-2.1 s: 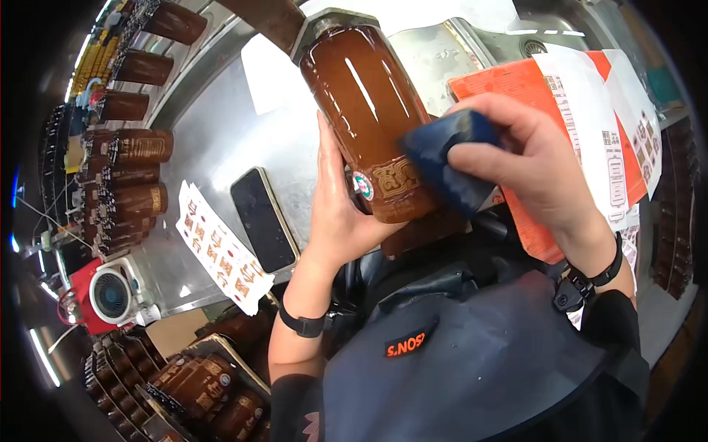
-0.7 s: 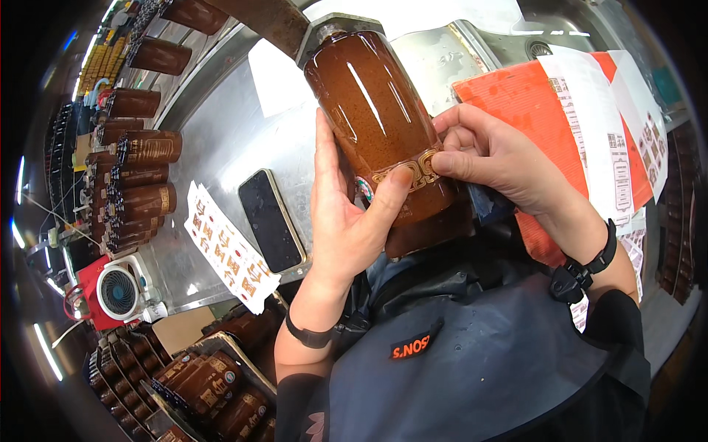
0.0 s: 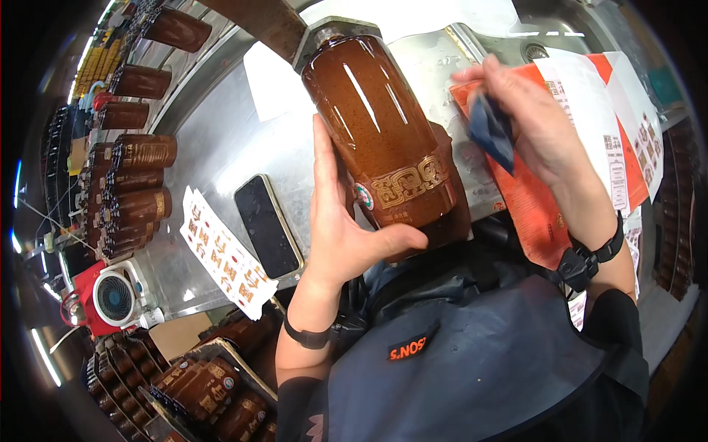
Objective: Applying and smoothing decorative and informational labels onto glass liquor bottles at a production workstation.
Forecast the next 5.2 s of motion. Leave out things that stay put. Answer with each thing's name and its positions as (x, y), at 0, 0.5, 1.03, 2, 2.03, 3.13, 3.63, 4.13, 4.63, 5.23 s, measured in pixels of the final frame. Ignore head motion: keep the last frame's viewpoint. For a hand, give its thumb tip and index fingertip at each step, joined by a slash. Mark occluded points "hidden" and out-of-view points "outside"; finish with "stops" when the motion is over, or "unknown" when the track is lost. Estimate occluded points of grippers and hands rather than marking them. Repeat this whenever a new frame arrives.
blue squeegee card: (490, 130) (481, 153) (464, 159) (473, 116) (469, 145) (455, 276) (544, 162) (542, 145) (542, 150) (539, 150)
left hand: (422, 232)/(319, 118) (421, 229)/(314, 114) (412, 230)/(323, 115) (417, 224)/(324, 109) (416, 224)/(325, 109) (434, 207)/(337, 102) (406, 186)/(324, 113) (400, 207)/(377, 175) (384, 199)/(372, 178) (383, 187)/(374, 197)
right hand: (483, 72)/(454, 82) (483, 142)/(474, 126) (470, 141)/(463, 128) (470, 115)/(459, 97) (466, 124)/(456, 106) (481, 273)/(447, 260) (539, 177)/(539, 150) (540, 155)/(537, 131) (542, 152)/(537, 140) (539, 153)/(533, 139)

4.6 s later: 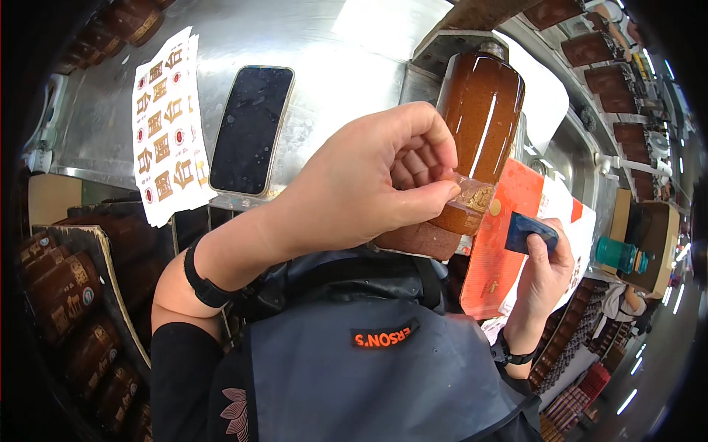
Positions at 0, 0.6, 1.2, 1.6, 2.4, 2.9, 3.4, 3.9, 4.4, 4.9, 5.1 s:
blue squeegee card: (530, 235) (526, 234) (527, 225) (534, 223) (525, 227) (499, 235) (513, 201) (476, 211) (505, 193) (458, 222) (454, 228)
left hand: (441, 193)/(447, 170) (428, 180)/(410, 181) (435, 228)/(428, 111) (471, 227)/(441, 96) (459, 202)/(433, 96) (455, 249)/(453, 91) (449, 233)/(447, 94) (449, 229)/(449, 95) (440, 225)/(442, 91) (434, 236)/(441, 94) (435, 227)/(438, 93)
right hand: (529, 237)/(530, 227) (525, 235)/(525, 225) (527, 227)/(538, 213) (530, 225)/(544, 213) (519, 228)/(534, 215) (492, 239)/(510, 216) (526, 176)/(532, 157) (503, 181)/(499, 153) (519, 189)/(515, 167) (483, 254)/(465, 218) (479, 259)/(463, 221)

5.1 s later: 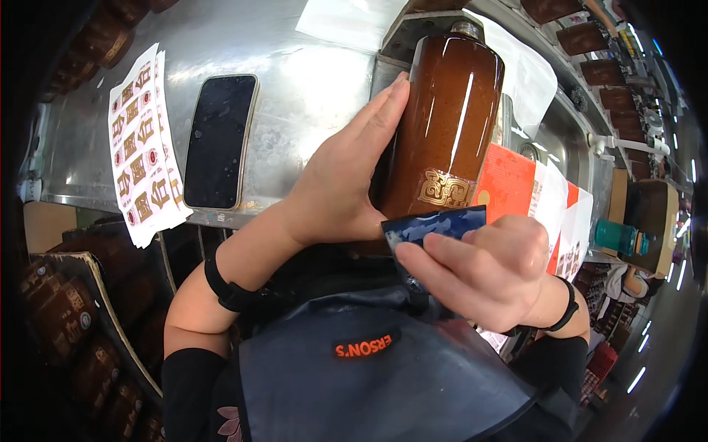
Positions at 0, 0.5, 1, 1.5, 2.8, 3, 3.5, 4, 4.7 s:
blue squeegee card: (435, 230) (434, 246) (422, 294) (534, 146) (465, 237) (474, 232) (446, 243) (533, 153) (554, 259)
left hand: (418, 227)/(407, 82) (412, 221)/(407, 79) (413, 219)/(408, 81) (408, 214)/(409, 79) (415, 217)/(419, 80) unknown
right hand: (465, 261)/(442, 223) (460, 267)/(435, 250) (452, 268)/(441, 253) (510, 173)/(507, 146) (485, 257)/(465, 220) (484, 253)/(469, 217) (479, 245)/(464, 214) (514, 167)/(519, 151) (541, 244)/(554, 238)

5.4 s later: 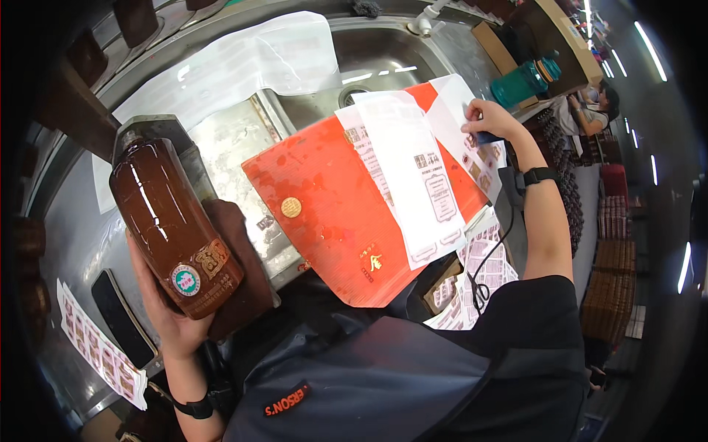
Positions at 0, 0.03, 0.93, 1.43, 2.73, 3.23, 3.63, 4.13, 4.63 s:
blue squeegee card: (487, 135) (484, 132) (490, 105) (506, 165) (492, 137) hidden hidden hidden (484, 129)
stack of white decal sheets with gold characters: (100, 348) (100, 348) (100, 348) (97, 349) (91, 346) (99, 335) (103, 332) (68, 382) hidden
left hand: (196, 279)/(135, 231) (198, 279)/(135, 230) (68, 354)/(58, 341) (83, 339)/(73, 342) (76, 342)/(68, 335) (92, 334)/(73, 335) (97, 330)/(75, 330) unknown
right hand: (463, 131)/(470, 121) (460, 128)/(467, 119) (451, 88)/(457, 103) (489, 151)/(506, 152) (469, 124)/(473, 114) (483, 110)/(483, 106) (481, 108)/(481, 101) (484, 104)/(484, 102) (487, 107)/(486, 107)

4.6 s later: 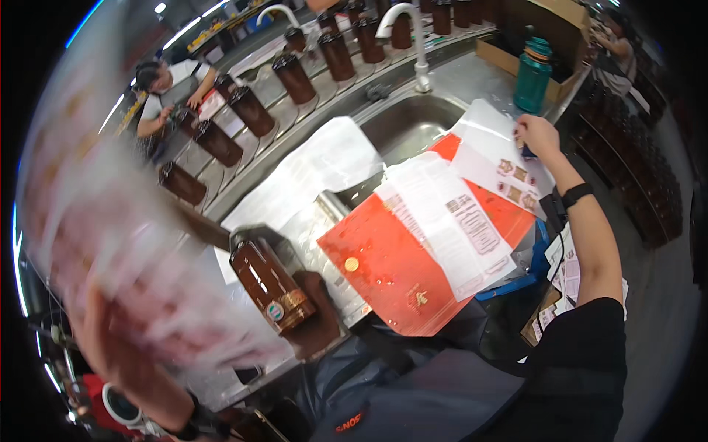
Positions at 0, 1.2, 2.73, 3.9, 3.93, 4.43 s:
brown glass liquor bottle: (271, 283) (271, 283) (271, 283) (283, 276) stops
blue squeegee card: (528, 149) (526, 153) (312, 237) (294, 263) (294, 263) (288, 257)
stack of white decal sheets with gold characters: (138, 254) (425, 147) hidden (343, 178) stops
gold character decal with red logo: hidden (511, 138) (276, 226) (271, 263) stops
left hand: (91, 289)/(87, 251) (416, 158)/(408, 141) (280, 241)/(277, 234) (277, 275)/(245, 256) stops
right hand: (519, 126)/(520, 126) (509, 125)/(506, 125) (275, 211)/(276, 204) (261, 255)/(267, 247) (260, 254)/(267, 246) (256, 247)/(264, 243)

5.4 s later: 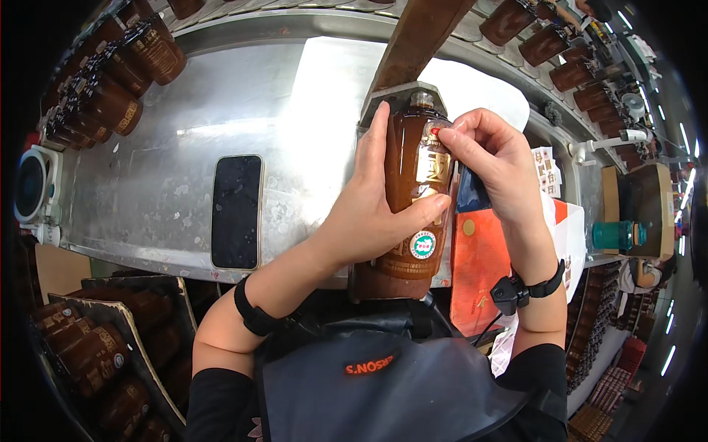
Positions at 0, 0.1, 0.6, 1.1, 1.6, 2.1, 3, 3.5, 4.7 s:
blue squeegee card: (471, 190) (471, 190) (469, 193) (469, 192) (468, 188) (457, 230) (456, 221) (466, 195) (455, 264)
gold character decal with red logo: (433, 169) (432, 169) (432, 170) (431, 168) (428, 171) (420, 172) (419, 172) (421, 172) (415, 167)
right hand: (444, 133)/(449, 138) (444, 132)/(448, 137) (442, 136)/(448, 139) (442, 135)/(447, 138) (449, 129)/(453, 126) (437, 179)/(442, 141) (439, 167)/(440, 141) (449, 137)/(449, 121) (434, 214)/(425, 183)

